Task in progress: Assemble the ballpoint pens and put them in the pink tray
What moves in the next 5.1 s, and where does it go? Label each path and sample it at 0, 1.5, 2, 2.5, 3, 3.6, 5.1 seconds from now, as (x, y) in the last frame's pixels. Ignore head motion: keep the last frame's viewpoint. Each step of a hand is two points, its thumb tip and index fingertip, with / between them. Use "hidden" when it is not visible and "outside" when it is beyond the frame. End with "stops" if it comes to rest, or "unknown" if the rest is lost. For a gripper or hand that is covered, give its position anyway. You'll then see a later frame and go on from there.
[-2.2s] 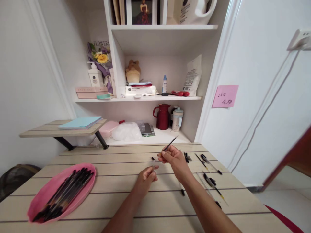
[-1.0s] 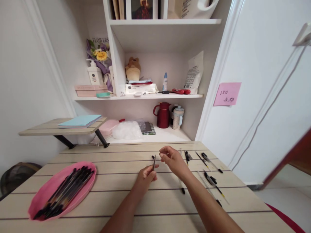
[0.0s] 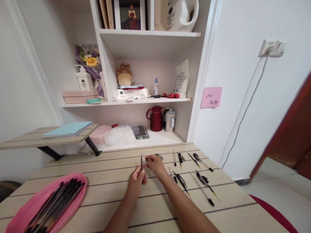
black rubber pen grip: (147, 159) (149, 154) (146, 158) (143, 162) (140, 163) (141, 164) (138, 162)
right hand: (149, 163)/(146, 160) (148, 156)/(148, 151) (146, 160)/(146, 153) (144, 164)/(143, 157) (153, 156)/(151, 155) (162, 156)/(161, 155) (157, 157)/(157, 155)

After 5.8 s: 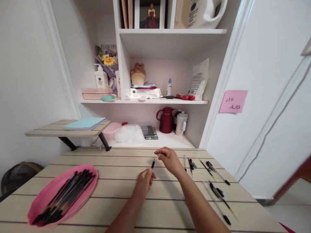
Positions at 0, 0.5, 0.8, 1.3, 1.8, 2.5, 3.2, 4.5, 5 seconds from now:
clear pen barrel: (151, 170) (153, 171) (152, 171) (151, 171) (154, 169) (154, 169) (153, 165) (155, 161) (157, 162)
black rubber pen grip: (153, 164) (155, 166) (154, 166) (152, 165) (155, 163) (156, 164) (153, 157) (156, 158) hidden
small pen tip cone: (157, 156) (157, 157) (155, 160) (152, 161) (155, 159) (156, 159) (153, 151) hidden hidden
clear and black pen cap: (169, 159) (169, 159) (169, 159) (169, 159) (169, 159) (169, 159) (169, 159) (159, 149) (161, 151)
left hand: (152, 168)/(155, 179) (153, 170)/(156, 180) (152, 169)/(155, 180) (153, 170)/(152, 166) (157, 166)/(155, 164) (158, 168)/(156, 165) (155, 164)/(155, 162) (159, 163)/(158, 160) (159, 164)/(159, 161)
right hand: (160, 156)/(155, 155) (160, 161)/(154, 156) (156, 161)/(153, 158) (152, 160)/(153, 158) (155, 155)/(154, 156) (155, 156)/(156, 156) (167, 151)/(168, 152) (158, 154)/(160, 156) (159, 152)/(157, 149)

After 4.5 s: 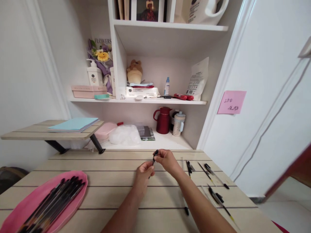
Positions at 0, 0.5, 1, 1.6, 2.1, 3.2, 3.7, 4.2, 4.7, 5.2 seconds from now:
clear and black pen cap: (155, 153) (158, 156) (157, 156) (158, 158) (158, 160) (156, 162) (156, 161) (155, 162) (154, 163) (155, 165)
right hand: (155, 158)/(157, 161) (156, 156)/(154, 153) (157, 158)/(156, 155) (158, 157)/(156, 156) (155, 159)/(158, 161) (157, 157)/(157, 155) (157, 158)/(157, 157) (156, 159)/(157, 160) stops

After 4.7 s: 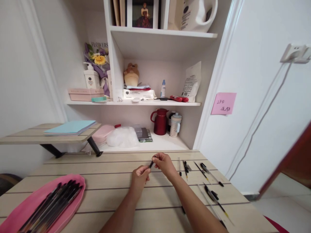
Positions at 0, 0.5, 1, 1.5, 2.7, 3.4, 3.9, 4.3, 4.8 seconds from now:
clear pen barrel: (149, 168) (150, 170) (153, 181) (162, 197) (165, 190) (166, 191) (166, 193) (163, 190) (156, 186)
clear and black pen cap: (152, 164) (152, 166) (156, 166) (166, 182) (168, 175) (170, 176) (168, 177) (165, 174) (158, 172)
left hand: (151, 170)/(152, 168) (151, 172)/(152, 170) (156, 178)/(157, 175) (166, 197)/(164, 200) (169, 185)/(167, 194) (170, 186)/(168, 195) (169, 187)/(168, 194) (166, 185)/(165, 191) (158, 183)/(159, 188)
right hand: (153, 159)/(154, 161) (153, 161)/(154, 162) (164, 183)/(163, 186) (167, 190)/(162, 190) (169, 182)/(165, 184) (171, 183)/(166, 185) (170, 185)/(165, 182) (169, 189)/(164, 183) (167, 194)/(161, 187)

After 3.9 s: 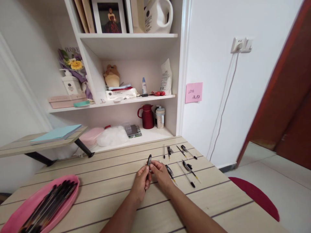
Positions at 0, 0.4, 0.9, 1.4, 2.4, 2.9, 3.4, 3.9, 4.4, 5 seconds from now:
clear pen barrel: (148, 172) (145, 170) (139, 168) (97, 174) hidden hidden hidden hidden hidden hidden
clear and black pen cap: (149, 160) (146, 158) (140, 158) (99, 164) hidden hidden hidden hidden hidden hidden
clear pen barrel: (156, 172) (156, 172) (156, 172) (156, 172) (156, 172) (154, 172) (137, 177) (139, 176) (143, 173) (145, 170)
black ink refill: (171, 175) (171, 175) (171, 175) (171, 175) (171, 175) (171, 175) (171, 175) (166, 173) (159, 149) (160, 150)
left hand: (150, 167)/(150, 173) (148, 166)/(148, 171) (140, 165)/(142, 170) (99, 174)/(104, 173) (107, 176)/(109, 172) (150, 179)/(150, 176) (142, 169)/(143, 169) (146, 172)/(149, 173) (149, 175)/(153, 175) (150, 175)/(153, 176)
right hand: (150, 165)/(147, 164) (149, 168)/(146, 165) (147, 172)/(144, 169) (144, 181)/(142, 177) (161, 175)/(160, 177) (161, 179)/(162, 179) (171, 171)/(172, 170) (176, 177)/(172, 170) (157, 155)/(159, 157) (157, 155)/(158, 154)

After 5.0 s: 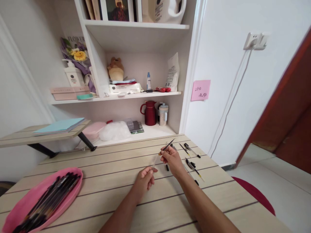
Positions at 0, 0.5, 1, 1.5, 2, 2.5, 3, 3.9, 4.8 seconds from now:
black ink refill: (167, 146) (167, 146) (168, 146) (167, 147) (169, 146) (161, 153) (156, 165) (150, 164) (154, 166)
black rubber pen grip: (167, 168) (167, 168) (167, 168) (167, 168) (167, 168) (167, 168) (167, 168) (160, 160) (158, 156)
left hand: (155, 171)/(157, 172) (155, 172)/(158, 172) (156, 173)/(158, 171) (156, 174)/(157, 170) (156, 173)/(157, 170) (156, 173)/(156, 170) (156, 173)/(156, 169) (152, 170)/(155, 165) (155, 172)/(158, 168)
right hand: (162, 151)/(162, 150) (162, 152)/(163, 151) (163, 152)/(164, 153) (163, 153)/(164, 153) (164, 152)/(165, 152) (157, 158)/(158, 159) (163, 150)/(162, 152) (162, 161)/(161, 162) (159, 155)/(158, 152)

